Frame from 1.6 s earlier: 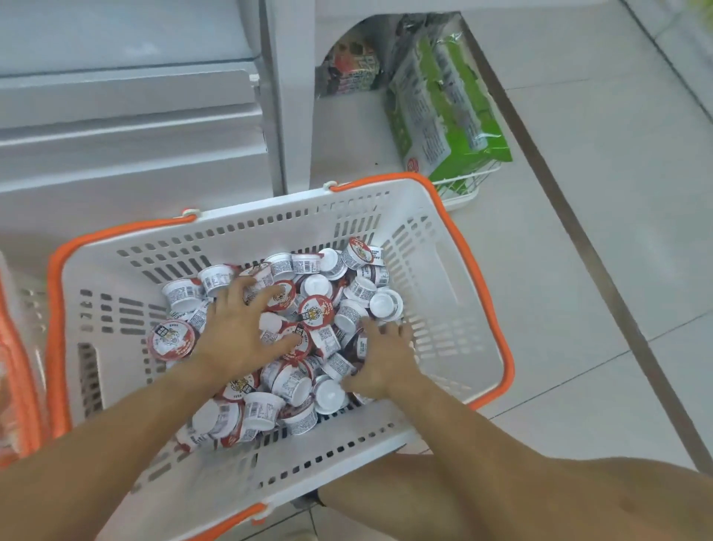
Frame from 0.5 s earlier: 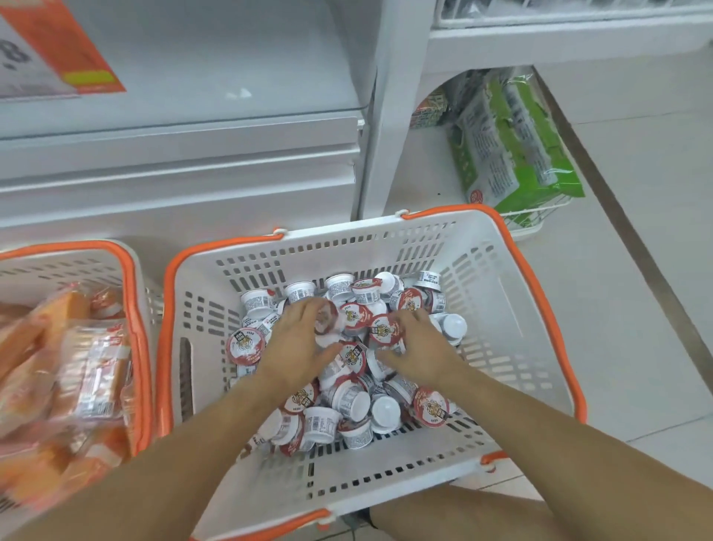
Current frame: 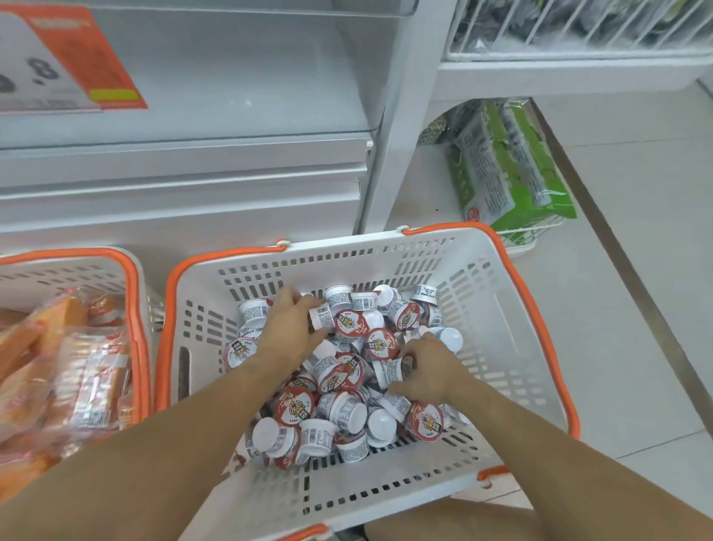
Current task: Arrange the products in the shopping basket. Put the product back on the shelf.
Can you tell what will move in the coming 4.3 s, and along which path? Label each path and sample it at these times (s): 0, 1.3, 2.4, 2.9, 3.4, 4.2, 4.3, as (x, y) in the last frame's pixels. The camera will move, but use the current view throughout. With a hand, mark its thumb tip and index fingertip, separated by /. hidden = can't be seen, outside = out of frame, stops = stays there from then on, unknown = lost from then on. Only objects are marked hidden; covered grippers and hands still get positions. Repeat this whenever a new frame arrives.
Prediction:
small white cup with red lid: (322, 317) (301, 321) outside outside outside outside outside
small white cup with red lid: hidden (355, 319) outside outside outside stops
small white cup with red lid: (389, 371) (385, 300) outside outside outside outside outside
left hand: (326, 329)/(317, 300) (337, 347)/(314, 292) outside (179, 38)/outside (133, 24)/outside (325, 421)/(318, 377) (323, 446)/(319, 387)
right hand: (391, 389)/(399, 355) (364, 346)/(352, 287) outside outside (190, 7)/outside (358, 425)/(374, 393) (353, 451)/(368, 381)

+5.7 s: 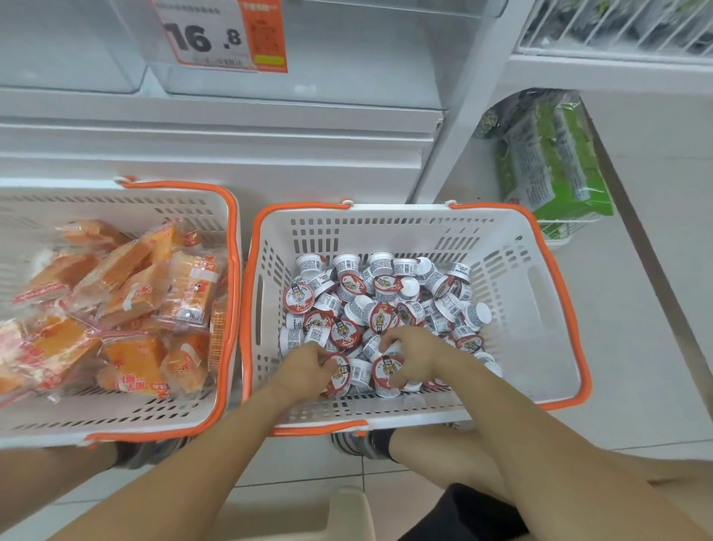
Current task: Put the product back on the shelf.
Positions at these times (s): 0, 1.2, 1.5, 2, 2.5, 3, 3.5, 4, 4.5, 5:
small white cup with red lid: hidden (353, 306) (351, 296) (340, 276) (373, 23) outside outside outside stops
small white cup with red lid: (388, 371) (395, 277) (369, 280) (361, 269) (418, 25) outside outside outside outside outside
small white cup with red lid: (334, 374) (332, 338) (327, 332) (322, 314) (322, 116) outside (308, 25) (318, 14) (331, 11) (354, 5)
left hand: (335, 357)/(327, 352) (353, 301)/(350, 314) (356, 292)/(345, 307) (345, 272)/(344, 279) outside/(369, 37) outside outside/(272, 8) (326, 1)/(296, 6) (331, 4)/outside outside
right hand: (391, 385)/(383, 353) (398, 262)/(405, 269) (375, 276)/(391, 272) (372, 265)/(366, 260) outside/(396, 15) outside outside outside outside (359, 15)/outside

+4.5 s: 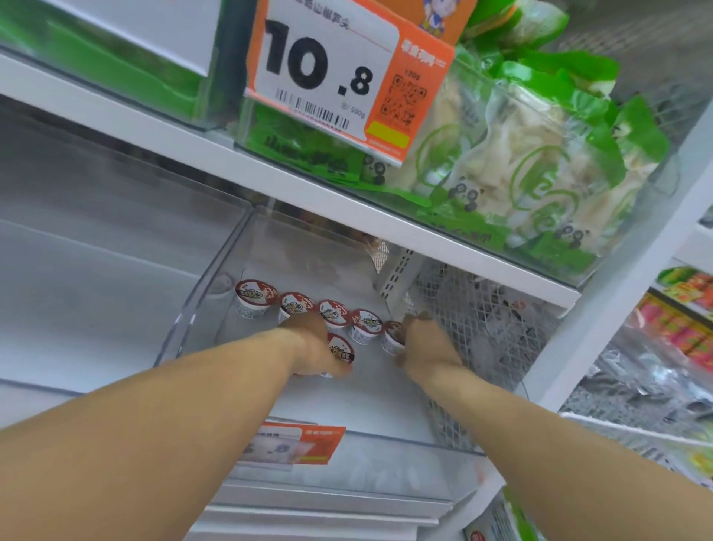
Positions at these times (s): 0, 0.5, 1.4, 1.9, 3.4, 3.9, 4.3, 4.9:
small white cup with red lid: (338, 352) (364, 366) (240, 319) stops
small white cup with red lid: hidden hidden hidden hidden outside outside outside (327, 320)
small white cup with red lid: hidden hidden hidden hidden outside outside outside (368, 339)
small white cup with red lid: hidden hidden hidden hidden hidden outside outside (391, 322)
left hand: (350, 368)/(326, 340) (354, 369)/(336, 375) outside outside outside outside outside (347, 357)/(330, 322)
right hand: (407, 348)/(403, 333) (374, 384)/(384, 371) (433, 501)/(442, 507) outside outside outside outside (378, 306)/(367, 312)

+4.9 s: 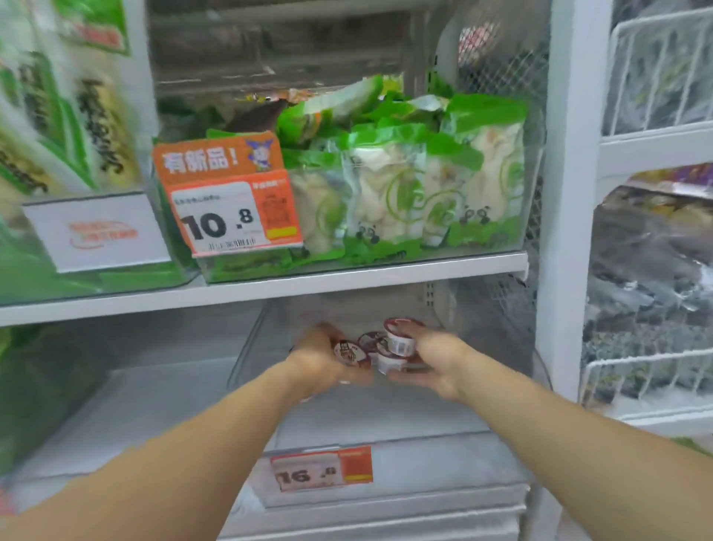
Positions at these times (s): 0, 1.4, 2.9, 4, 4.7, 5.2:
small white cup with red lid: (350, 355) hidden hidden hidden (338, 371) (338, 371)
small white cup with red lid: (389, 357) (376, 368) hidden hidden (376, 367) (376, 367)
small white cup with red lid: (403, 336) (411, 367) hidden hidden (411, 366) (411, 366)
left hand: (375, 379)/(354, 354) (379, 377)/(377, 341) outside outside outside outside
right hand: (384, 327)/(382, 334) (425, 360)/(427, 346) outside outside outside outside

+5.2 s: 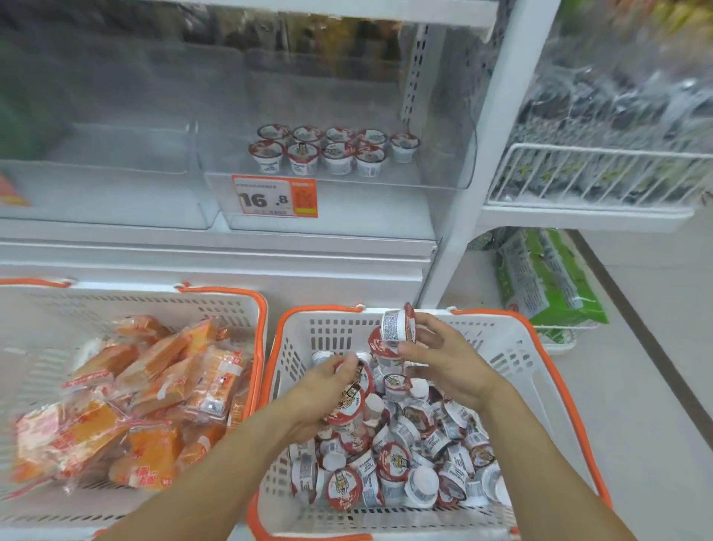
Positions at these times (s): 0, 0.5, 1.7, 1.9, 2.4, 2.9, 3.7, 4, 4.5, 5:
small white cup with red lid: (398, 325) (381, 286) (400, 154) (385, 150) hidden hidden (409, 153) stops
small white cup with red lid: (356, 377) (341, 335) (344, 182) (344, 181) (341, 181) (341, 183) (334, 182) (344, 183) (352, 189) (352, 189)
small white cup with red lid: (343, 402) (318, 347) (315, 192) (314, 192) (313, 195) (313, 197) (303, 183) (312, 180) (316, 177) (316, 175)
left hand: (359, 343)/(353, 349) (367, 306)/(368, 317) (337, 171)/(313, 177) (335, 169)/(313, 173) (334, 170)/(314, 169) (333, 173)/(315, 172) (322, 181)/(315, 178) (322, 157)/(311, 176) (319, 184)/(305, 179) (282, 190)/(273, 176)
right hand: (393, 351)/(392, 324) (381, 318)/(383, 278) (402, 171)/(404, 163) (372, 171)/(369, 151) (367, 171)/(366, 156) (346, 163)/(345, 152) (333, 183)/(341, 170) (340, 168)/(350, 160) (321, 170)/(319, 161) (320, 168)/(322, 157)

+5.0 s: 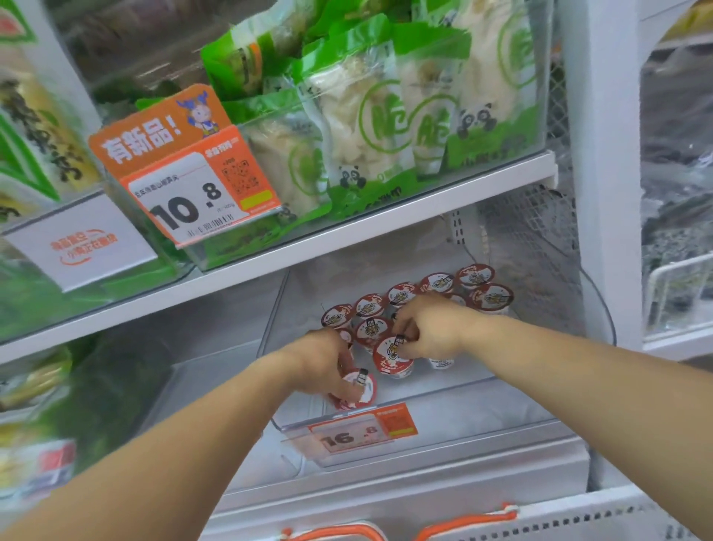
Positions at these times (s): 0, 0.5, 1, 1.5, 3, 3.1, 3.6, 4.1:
small white cup with red lid: (441, 360) (441, 360) (441, 360) (423, 350) hidden hidden hidden hidden
small white cup with red lid: (393, 355) (393, 359) (382, 363) (381, 363) hidden hidden hidden hidden
small white cup with red lid: (356, 389) (357, 368) (351, 364) hidden hidden hidden hidden hidden
left hand: (363, 392)/(349, 372) (371, 386)/(355, 367) (380, 366)/(374, 347) (388, 376)/(391, 373) outside outside outside outside
right hand: (396, 349)/(394, 331) (396, 359)/(394, 349) (397, 353)/(398, 332) (420, 344)/(426, 332) outside outside outside outside

